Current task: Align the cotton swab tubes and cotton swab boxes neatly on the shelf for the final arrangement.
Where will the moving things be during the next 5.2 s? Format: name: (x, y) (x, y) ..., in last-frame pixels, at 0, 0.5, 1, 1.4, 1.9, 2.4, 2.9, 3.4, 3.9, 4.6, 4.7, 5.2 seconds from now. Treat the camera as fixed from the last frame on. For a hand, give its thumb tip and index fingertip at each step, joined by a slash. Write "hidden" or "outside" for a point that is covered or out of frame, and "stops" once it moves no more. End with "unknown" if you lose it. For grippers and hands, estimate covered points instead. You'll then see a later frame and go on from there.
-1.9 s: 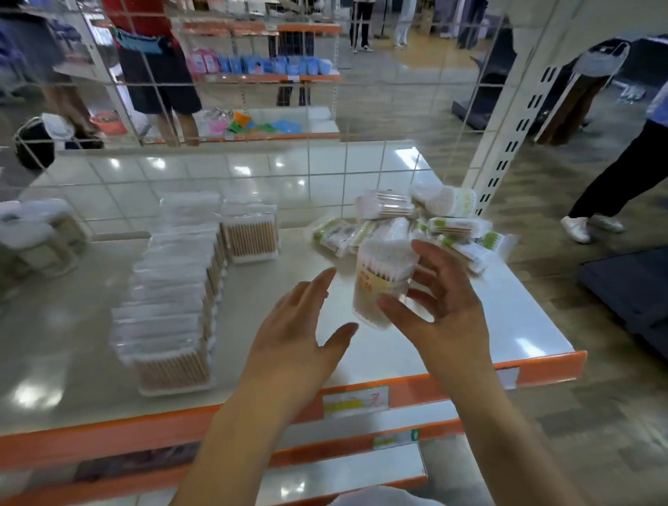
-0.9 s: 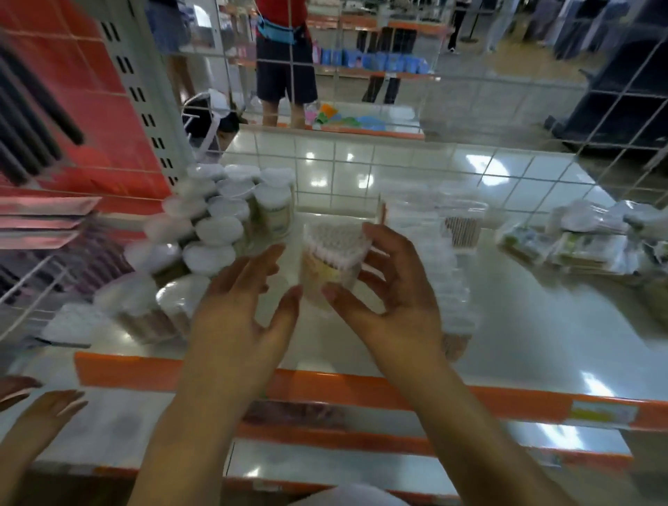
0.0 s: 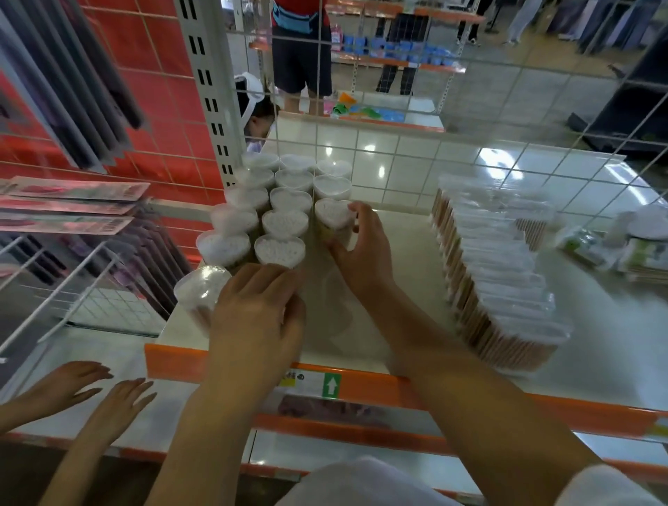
left hand: (290, 290)/(294, 289) (291, 284)/(292, 287) (310, 269)/(308, 246) (401, 263)/(388, 239) (583, 282)/(551, 255) outside outside outside outside outside outside outside
right hand: (326, 234)/(345, 206) (321, 226)/(343, 200) (346, 238)/(352, 202) (440, 250)/(430, 212) (600, 283)/(588, 251) outside outside outside outside outside outside outside

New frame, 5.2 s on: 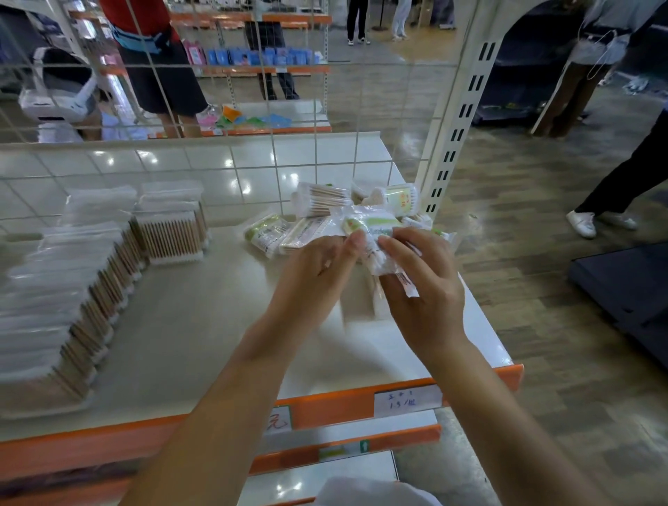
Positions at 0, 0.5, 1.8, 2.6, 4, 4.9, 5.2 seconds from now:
cotton swab packet with green label: (374, 238) (342, 248) (127, 266) (168, 245) stops
cotton swab packet with green label: (393, 261) (393, 261) (393, 261) (393, 261) (393, 261) (403, 261) (412, 269)
left hand: (370, 228)/(361, 271) (346, 274)/(348, 250) (126, 306)/(146, 282) (10, 321)/(43, 309) (323, 274)/(329, 265) (392, 231)/(362, 250) (398, 237)/(372, 251)
right hand: (390, 257)/(385, 235) (367, 281)/(348, 260) (148, 271)/(126, 238) (179, 234)/(185, 219) (370, 252)/(367, 240) (389, 249)/(392, 260) (399, 259)/(395, 258)

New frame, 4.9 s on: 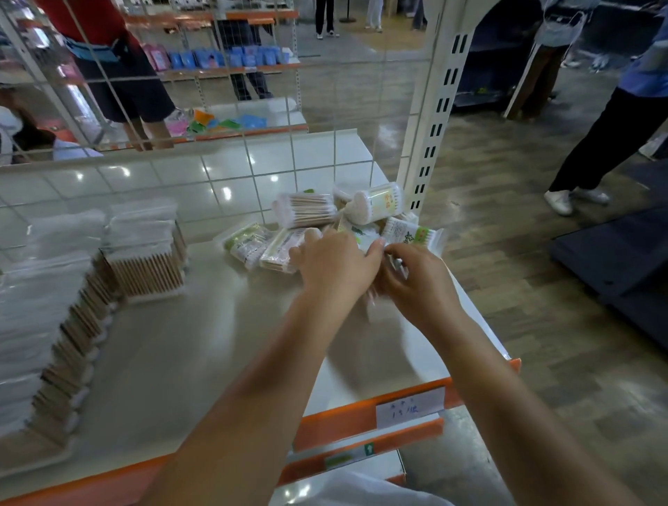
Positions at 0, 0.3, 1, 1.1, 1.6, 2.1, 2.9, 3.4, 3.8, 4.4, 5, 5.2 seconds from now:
cotton swab packet with green label: (392, 265) (402, 272) (382, 274) (379, 275) (350, 274) (340, 274) (316, 291) (263, 289) (187, 293) (144, 284) stops
left hand: (378, 235)/(350, 255) (386, 240)/(360, 256) (369, 245)/(361, 259) (368, 246)/(362, 255) (326, 243)/(328, 240) (334, 319)/(321, 247) (325, 331)/(319, 278) (258, 331)/(272, 301) (92, 384)/(111, 350) outside outside outside
right hand: (377, 255)/(382, 264) (388, 263)/(384, 262) (391, 269)/(386, 266) (392, 269)/(383, 265) (374, 274)/(378, 254) (377, 287)/(379, 258) (313, 276)/(319, 262) (261, 283)/(260, 267) (179, 280)/(186, 266) (134, 273)/(152, 250) (137, 272)/(157, 246) (141, 276)/(154, 245)

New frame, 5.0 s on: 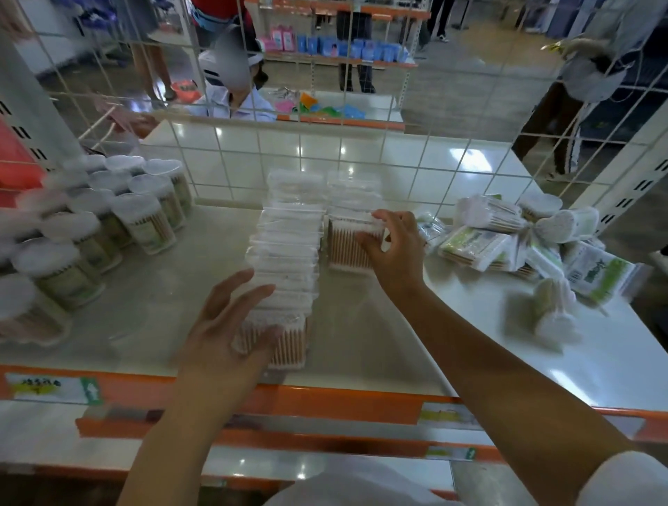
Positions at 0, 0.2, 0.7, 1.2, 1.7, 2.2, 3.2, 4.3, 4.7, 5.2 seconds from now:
clear heart-shaped cotton swab tube: (568, 224) (568, 224) (568, 224) (568, 224) (568, 224) (568, 224) (555, 224) (585, 271) (557, 272) (561, 288)
left hand: (280, 324)/(278, 288) (281, 323)/(277, 288) (277, 311)/(275, 269) (426, 273)/(411, 247) (498, 295)/(492, 274) (570, 274)/(566, 265) (556, 237)/(562, 193) (637, 316)/(594, 258) (580, 317)/(560, 258) (547, 270)/(541, 263)
right hand: (357, 232)/(371, 214) (357, 236)/(370, 213) (377, 239)/(384, 206) (414, 282)/(405, 254) (529, 310)/(512, 274) (609, 284)/(584, 251) (553, 241)/(565, 202) (617, 267)/(603, 224) (573, 283)/(594, 228) (563, 316)/(614, 274)

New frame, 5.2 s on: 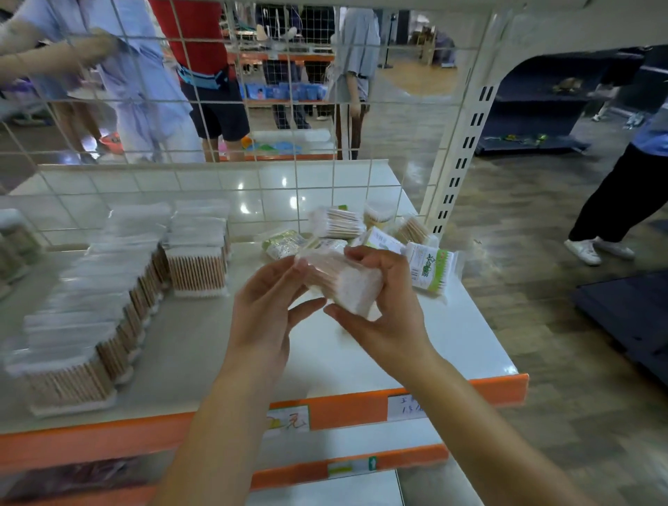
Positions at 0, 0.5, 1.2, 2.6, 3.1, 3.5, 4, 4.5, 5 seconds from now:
clear heart-shaped cotton swab tube: (340, 281) (329, 278) (342, 274) (198, 258) outside outside outside outside outside
left hand: (307, 265)/(313, 260) (316, 255)/(311, 235) (330, 257)/(302, 222) (160, 241)/(176, 222) outside outside outside outside outside
right hand: (324, 306)/(356, 260) (363, 310)/(342, 279) (354, 272)/(323, 271) (184, 291)/(199, 207) outside outside outside outside outside

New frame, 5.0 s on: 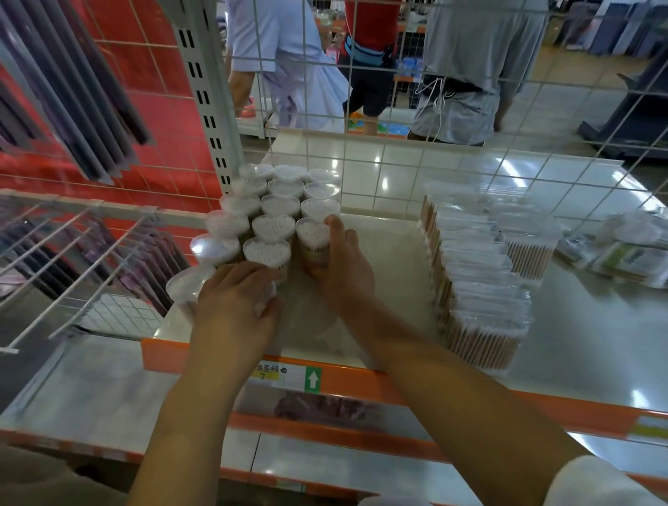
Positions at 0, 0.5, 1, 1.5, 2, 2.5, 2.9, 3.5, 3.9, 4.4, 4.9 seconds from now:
left hand: (273, 294)/(277, 280) (311, 275)/(299, 259) (429, 269)/(415, 245) (602, 296)/(586, 267) outside outside outside outside outside outside outside
right hand: (299, 261)/(324, 217) (325, 263)/(337, 218) (462, 258)/(446, 221) (641, 288)/(610, 265) outside outside outside outside outside outside outside

